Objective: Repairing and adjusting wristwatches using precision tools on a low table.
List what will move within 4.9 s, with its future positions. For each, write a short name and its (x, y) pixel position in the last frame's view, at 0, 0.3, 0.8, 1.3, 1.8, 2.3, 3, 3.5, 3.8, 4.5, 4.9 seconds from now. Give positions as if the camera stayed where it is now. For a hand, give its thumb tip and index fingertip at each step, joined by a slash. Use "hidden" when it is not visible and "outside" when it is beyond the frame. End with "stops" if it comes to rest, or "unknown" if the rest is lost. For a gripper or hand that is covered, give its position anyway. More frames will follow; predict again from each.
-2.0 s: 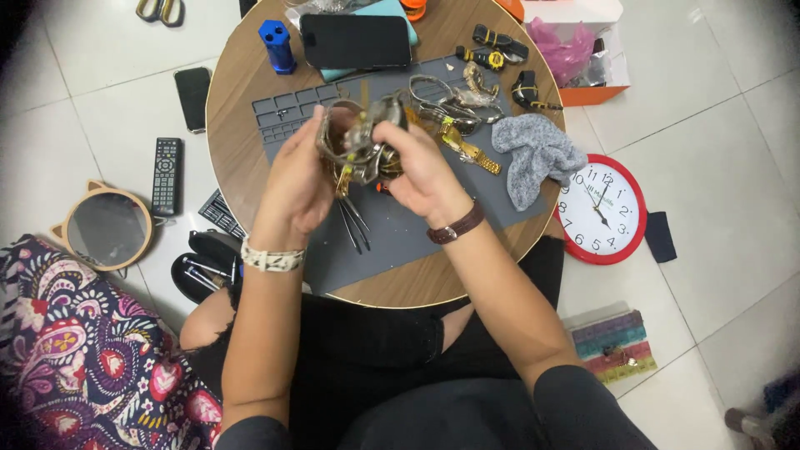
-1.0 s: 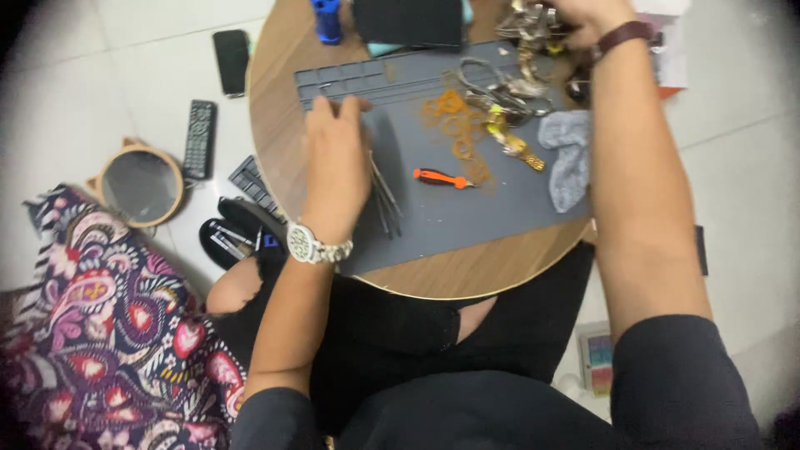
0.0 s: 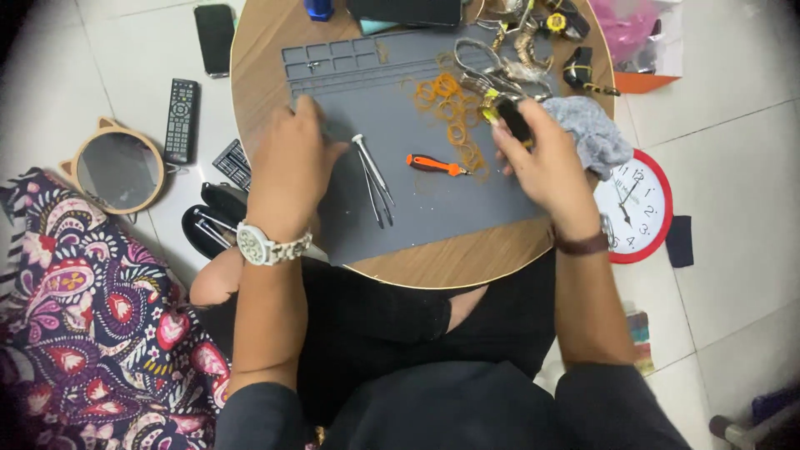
black strap watch wrapped in rubber bands: (514, 121) (506, 157) (490, 134) (499, 128) (522, 130) (523, 160) (522, 161) (526, 159) (514, 148) (478, 138) (476, 145)
pile of orange rubber bands: (446, 103) (446, 103) (448, 108) (450, 122) (457, 122) (464, 123) (273, 100) (273, 109) (274, 110) (268, 118) (268, 118)
left hand: (340, 142)/(318, 121) (449, 103)/(427, 54) (458, 140)/(457, 89) (470, 141)/(463, 130) (493, 165)/(467, 124) (455, 142)/(464, 133) (285, 119)/(277, 104) (276, 122)/(275, 93) (298, 110)/(282, 78) (463, 96)/(452, 83) (452, 85)/(455, 89)
right hand: (491, 132)/(497, 127) (480, 180)/(499, 151) (484, 148)/(494, 148) (489, 138)/(495, 139) (505, 138)/(506, 136) (508, 166)/(508, 169) (505, 166)/(507, 170) (507, 168)/(509, 169) (504, 154)/(509, 136) (485, 153)/(490, 140) (489, 153)/(491, 146)

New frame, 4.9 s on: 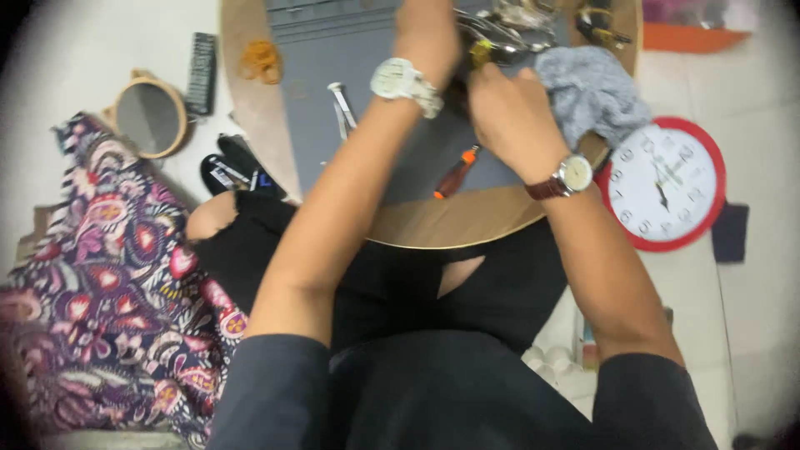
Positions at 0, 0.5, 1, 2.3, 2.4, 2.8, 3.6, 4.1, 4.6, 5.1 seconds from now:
black strap watch wrapped in rubber bands: (460, 95) (397, 55) (328, 27) (433, 70) (434, 73) outside (450, 2) (427, 7) (345, 10) outside
left hand: (447, 29)/(449, 33) (267, 43)/(259, 48) (255, 87)/(247, 92) (405, 121)/(397, 83) (406, 114)/(400, 79) (400, 98)/(409, 97) (398, 105)/(411, 102) (277, 74)/(290, 70) (290, 92)/(274, 75) (264, 70)/(248, 72)
right hand: (473, 104)/(477, 97) (381, 77)/(398, 69) (326, 57)/(333, 37) (441, 91)/(446, 75) (441, 92)/(443, 71) (349, 30)/(350, 22) (441, 25)/(456, 7) (438, 28)/(448, 12) (342, 32)/(348, 4) outside

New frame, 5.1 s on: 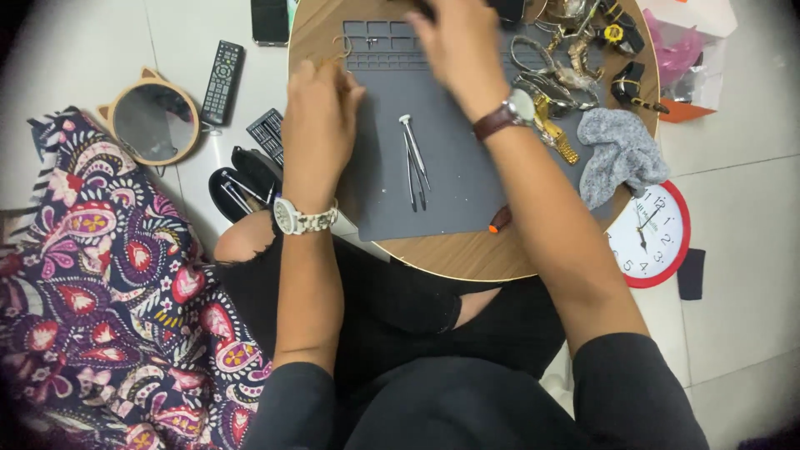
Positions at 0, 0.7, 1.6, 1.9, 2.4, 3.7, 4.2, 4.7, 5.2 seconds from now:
black strap watch wrapped in rubber bands: (425, 10) (393, 29) (513, 124) (401, 41) (507, 90) (434, 117) (451, 120) (446, 117) (435, 93)
orange and black screwdriver: (501, 220) (501, 220) (501, 220) (501, 220) (501, 220) (532, 135) stops
gray cloth: (618, 153) (618, 153) (618, 153) (618, 153) (618, 153) (618, 153) (618, 153) (660, 217) (639, 242)
left hand: (361, 92)/(346, 91) (318, 62)/(313, 83) (371, 69)/(365, 76) (335, 51)/(336, 90) (517, 126)/(510, 90) (434, 148)/(426, 122) (429, 158)/(436, 118) (405, 137)/(417, 117) (408, 144)/(427, 116)
right hand: (407, 23)/(411, 0) (381, 42)/(396, 51) (497, 132)/(511, 128) (388, 53)/(402, 64) (512, 66)/(481, 63) (552, 161)/(566, 140) (599, 158)/(639, 120) (750, 207)/(748, 216) (711, 232)/(702, 221)

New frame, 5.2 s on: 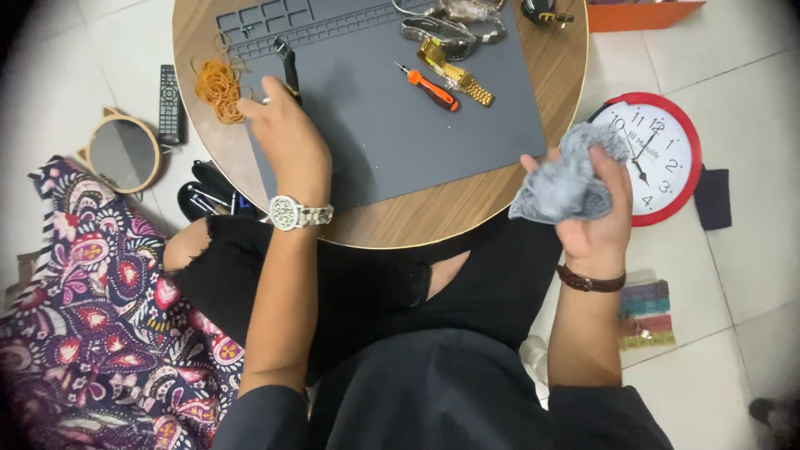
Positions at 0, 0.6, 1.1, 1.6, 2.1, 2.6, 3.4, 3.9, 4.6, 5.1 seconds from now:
black strap watch wrapped in rubber bands: (290, 72) (436, 99) (187, 86) hidden hidden hidden hidden hidden (294, 62) (260, 50)
orange and black screwdriver: (431, 89) (446, 102) (258, 76) (63, 208) (84, 228) (65, 210) outside outside (344, 76) (354, 71)
gray cloth: (569, 179) (525, 153) (431, 145) (337, 376) (295, 131) (322, 213) (323, 108) (276, 220) (539, 75) (533, 73)
black-tipped metal tweezers: hidden (381, 162) (267, 222) (123, 296) (129, 312) (104, 301) outside (37, 272) (318, 176) (299, 150)
left hand: (282, 130)/(289, 98) (431, 108)/(443, 84) (224, 70)/(238, 94) (37, 237)/(52, 200) (59, 245)/(69, 217) (36, 227)/(46, 194) outside outside (338, 72)/(343, 67) (303, 65)/(299, 37)
right hand: (595, 153)/(591, 142) (516, 148)/(523, 121) (425, 186)/(403, 183) (305, 319)/(291, 327) (283, 167)/(257, 164) (325, 221)/(299, 224) (312, 125)/(280, 113) (283, 231)/(284, 235) (524, 51)/(537, 29) (338, 60)/(340, 56)

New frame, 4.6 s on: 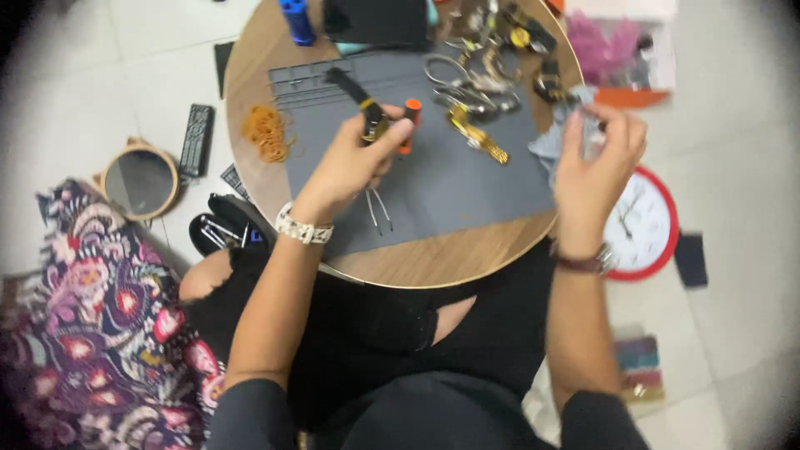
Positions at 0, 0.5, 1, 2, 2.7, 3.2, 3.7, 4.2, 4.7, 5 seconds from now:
black strap watch wrapped in rubber bands: (368, 110) (331, 98) (334, 100) (354, 95) (354, 86) (360, 100) (385, 77) (370, 104) (401, 95) (368, 123)
orange and black screwdriver: (409, 125) (405, 122) (414, 104) hidden hidden hidden hidden hidden hidden hidden
black-tipped metal tweezers: (378, 207) (353, 183) (362, 179) (392, 151) stops
small silver precision screwdriver: hidden (348, 114) (350, 124) (355, 145) stops
left hand: (407, 121)/(406, 117) (368, 113)/(365, 90) (374, 128)/(344, 93) (355, 98)/(348, 84) (352, 95)/(341, 85) (352, 97)/(350, 93) (366, 105)/(358, 108) (337, 89)/(346, 103) (381, 125)/(383, 126) (327, 90)/(334, 92)
right hand: (560, 118)/(572, 102) (394, 112)/(394, 109) (337, 123)/(334, 83) (372, 91)/(366, 79) (358, 120)/(357, 72) (363, 107)/(350, 85) (398, 64)/(376, 69) (367, 108)/(349, 94) (396, 58)/(376, 79) (366, 117)/(355, 122)

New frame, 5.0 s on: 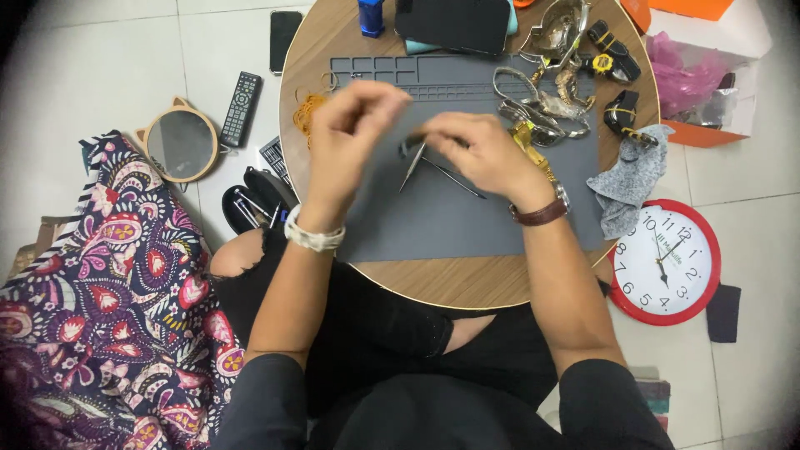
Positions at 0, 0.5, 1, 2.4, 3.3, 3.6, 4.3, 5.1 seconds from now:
black strap watch wrapped in rubber bands: (431, 138) (445, 130) (480, 105) (434, 110) (442, 126) (434, 115) (454, 125) (413, 142)
left hand: (401, 105)/(407, 107) (410, 125)/(409, 130) (365, 99)/(342, 118) (426, 123)/(421, 121) (426, 112)/(421, 114) (428, 130)/(414, 128) (434, 139)/(417, 147) (412, 101)/(378, 113)
right hand: (430, 131)/(417, 133) (431, 126)/(427, 133) (494, 72)/(467, 72) (426, 137)/(439, 82) (431, 142)/(439, 106) (430, 132)/(427, 95) (463, 92)/(456, 94) (417, 146)/(420, 125)

